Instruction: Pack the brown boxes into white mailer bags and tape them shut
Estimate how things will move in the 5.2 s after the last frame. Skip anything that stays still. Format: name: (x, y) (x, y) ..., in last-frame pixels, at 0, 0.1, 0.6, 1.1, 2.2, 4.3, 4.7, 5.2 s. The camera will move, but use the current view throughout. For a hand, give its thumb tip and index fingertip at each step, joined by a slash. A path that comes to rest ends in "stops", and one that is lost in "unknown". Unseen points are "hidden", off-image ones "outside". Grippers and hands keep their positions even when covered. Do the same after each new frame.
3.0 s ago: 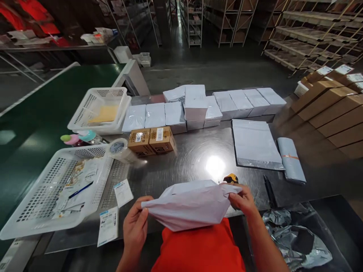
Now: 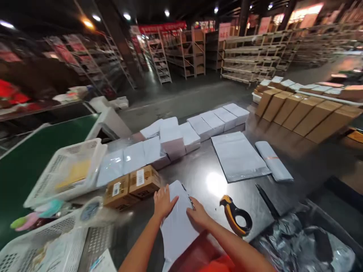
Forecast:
white mailer bag parcel: (179, 223) (181, 225) (187, 230) (190, 226) (183, 222) (191, 229) (198, 233) (202, 240)
yellow and black tape dispenser: (236, 215) (238, 215) (235, 200) (204, 185) (222, 205) (228, 204) (249, 242) (264, 242)
left hand: (175, 195)/(167, 185) (177, 197)/(168, 186) (188, 198)/(181, 187) (188, 197)/(181, 186) (213, 251)/(211, 246) (216, 238)/(211, 234) (202, 193)/(199, 191) (207, 204)/(203, 202)
right hand: (189, 207)/(187, 195) (216, 209)/(213, 199) (237, 212)/(234, 202) (202, 187)/(197, 187) (211, 201)/(207, 200) (215, 201)/(212, 199) (247, 244)/(239, 233) (259, 242)/(252, 232)

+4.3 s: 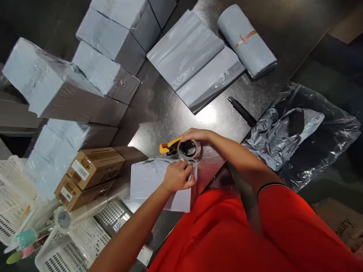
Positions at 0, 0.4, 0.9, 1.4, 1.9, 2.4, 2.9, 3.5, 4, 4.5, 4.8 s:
white mailer bag parcel: (162, 185) (173, 181) (179, 184) (178, 182) (176, 187) (175, 188) (174, 194) (171, 187) (170, 182) (168, 176) (161, 156)
yellow and black tape dispenser: (183, 148) (219, 173) (234, 163) (247, 163) (237, 187) (196, 168) (214, 186) (207, 169) (231, 139) (240, 139) (213, 131)
left hand: (193, 176)/(189, 173) (162, 143)/(160, 141) (172, 152)/(170, 151) (177, 153)/(175, 151) (177, 154)/(176, 152) (166, 153)/(160, 145) (175, 155)/(175, 151) (184, 160)/(184, 154) unknown
right hand: (180, 143)/(177, 143) (224, 166)/(218, 157) (236, 159)/(230, 151) (251, 160)/(239, 152) (242, 185)/(232, 174) (201, 170)/(198, 159) (217, 186)/(209, 171) (204, 168)/(198, 167) (234, 140)/(222, 136) (242, 137)/(232, 130) (217, 124)/(211, 119)

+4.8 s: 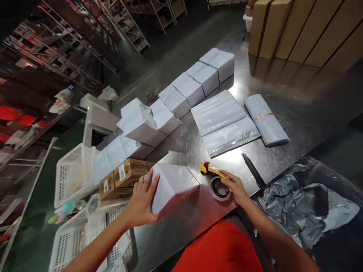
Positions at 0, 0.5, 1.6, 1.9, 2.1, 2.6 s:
white mailer bag parcel: (173, 187) (173, 182) (159, 226) (167, 227) (165, 238) (162, 241)
yellow and black tape dispenser: (216, 181) (191, 170) (194, 197) (199, 212) (202, 223) (208, 223)
left hand: (161, 212)/(158, 175) (169, 202)/(162, 171) (171, 217)/(176, 207) (163, 193)/(167, 188) (160, 209)/(159, 189) (173, 247)/(179, 233)
right hand: (220, 178)/(218, 170) (193, 165)/(190, 162) (199, 192)/(194, 187) unknown

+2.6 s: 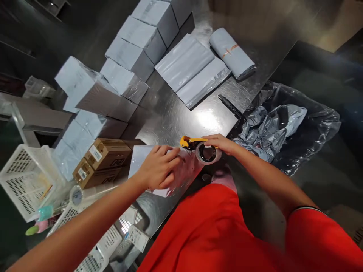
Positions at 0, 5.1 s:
white mailer bag parcel: (162, 170) (60, 109)
small brown cardboard box: (91, 175) (103, 157)
small brown cardboard box: (107, 154) (97, 154)
left hand: (174, 170)/(178, 162) (80, 166)/(68, 166)
right hand: (206, 144)/(200, 140) (117, 137)/(125, 147)

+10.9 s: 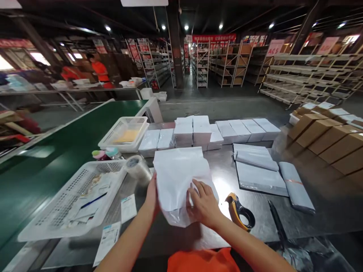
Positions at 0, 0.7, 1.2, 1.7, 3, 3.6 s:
white mailer bag: (181, 184) (186, 193) (182, 188) (190, 134) (184, 184) (185, 193)
left hand: (164, 174)/(173, 176) (169, 203)/(171, 201) (163, 175)/(164, 178) (166, 165)/(168, 163) (169, 214)/(172, 215) (170, 215)/(172, 225)
right hand: (190, 206)/(188, 190) (194, 195)/(191, 196) (199, 169)/(203, 170) (200, 156)/(199, 154) (209, 196)/(206, 197) (208, 200)/(207, 202)

